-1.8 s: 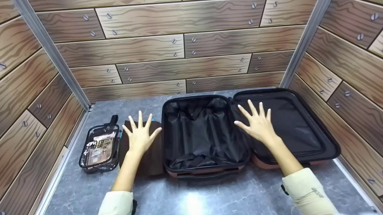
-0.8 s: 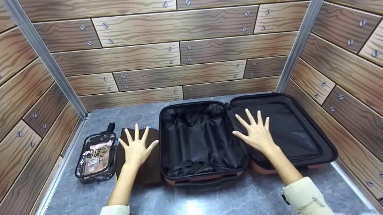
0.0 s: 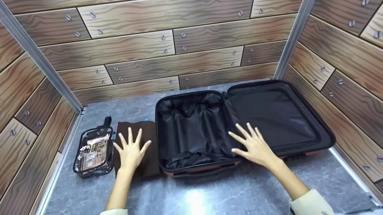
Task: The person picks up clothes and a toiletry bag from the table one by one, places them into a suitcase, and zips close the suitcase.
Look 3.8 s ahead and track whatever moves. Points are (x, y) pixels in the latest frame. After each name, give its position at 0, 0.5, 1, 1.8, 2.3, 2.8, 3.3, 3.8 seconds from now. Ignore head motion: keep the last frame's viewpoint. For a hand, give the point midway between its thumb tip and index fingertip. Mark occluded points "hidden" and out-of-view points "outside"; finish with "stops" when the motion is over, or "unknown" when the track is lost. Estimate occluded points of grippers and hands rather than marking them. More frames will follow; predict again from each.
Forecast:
brown folded garment: (138, 149) (138, 149) (138, 149) (138, 149) (136, 148) (137, 148) (137, 145) (137, 142)
left hand: (153, 137) (141, 145) (130, 154) (130, 156) (133, 152) (137, 150) (138, 142) (139, 137)

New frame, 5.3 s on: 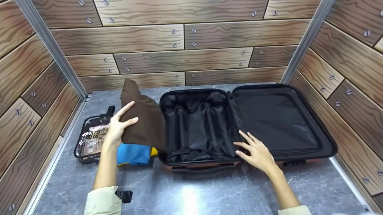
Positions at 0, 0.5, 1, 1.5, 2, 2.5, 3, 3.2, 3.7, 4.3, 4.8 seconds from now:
brown folded garment: (143, 119) (156, 118) (169, 117) (181, 117) (196, 117) (205, 120) (212, 122) (211, 125) (207, 129) stops
left hand: (144, 113) (159, 112) (170, 110) (185, 110) (198, 109) (208, 111) (216, 116) (214, 119) (205, 126) (203, 133) (199, 131)

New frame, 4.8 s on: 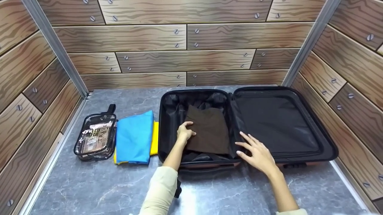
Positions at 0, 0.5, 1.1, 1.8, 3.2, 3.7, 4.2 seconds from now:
left hand: (199, 131) (197, 123) (158, 121) (128, 141) (138, 141) (140, 140) (141, 139)

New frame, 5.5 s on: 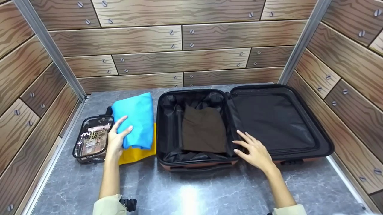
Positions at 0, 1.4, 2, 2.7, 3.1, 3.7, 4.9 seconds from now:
blue folded garment: (135, 121) (175, 124) (189, 124) (198, 123) (203, 121) (205, 123) (204, 127)
left hand: (137, 124) (176, 125) (189, 124) (198, 123) (204, 120) (206, 122) (205, 130)

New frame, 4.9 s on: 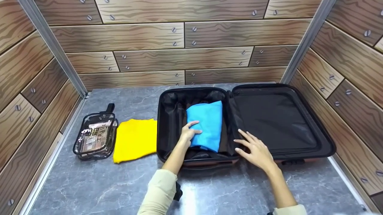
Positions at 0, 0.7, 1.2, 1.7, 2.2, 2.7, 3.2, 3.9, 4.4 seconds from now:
left hand: (205, 129) (199, 126) (197, 121) (176, 118) (137, 130) (127, 145) (129, 147) (135, 142) (136, 140)

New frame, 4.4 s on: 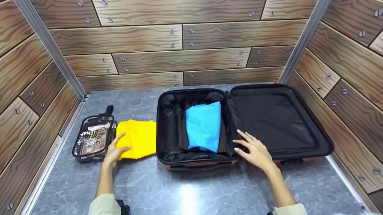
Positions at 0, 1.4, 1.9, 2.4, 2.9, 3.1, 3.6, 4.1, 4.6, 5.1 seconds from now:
yellow folded garment: (136, 139) (128, 128) (126, 124) (126, 119) (129, 117) (130, 115) (143, 114) (158, 114) (170, 116) (182, 118)
left hand: (135, 142) (129, 128) (127, 125) (125, 120) (129, 118) (130, 117) (141, 115) (155, 115) (167, 116) (181, 117)

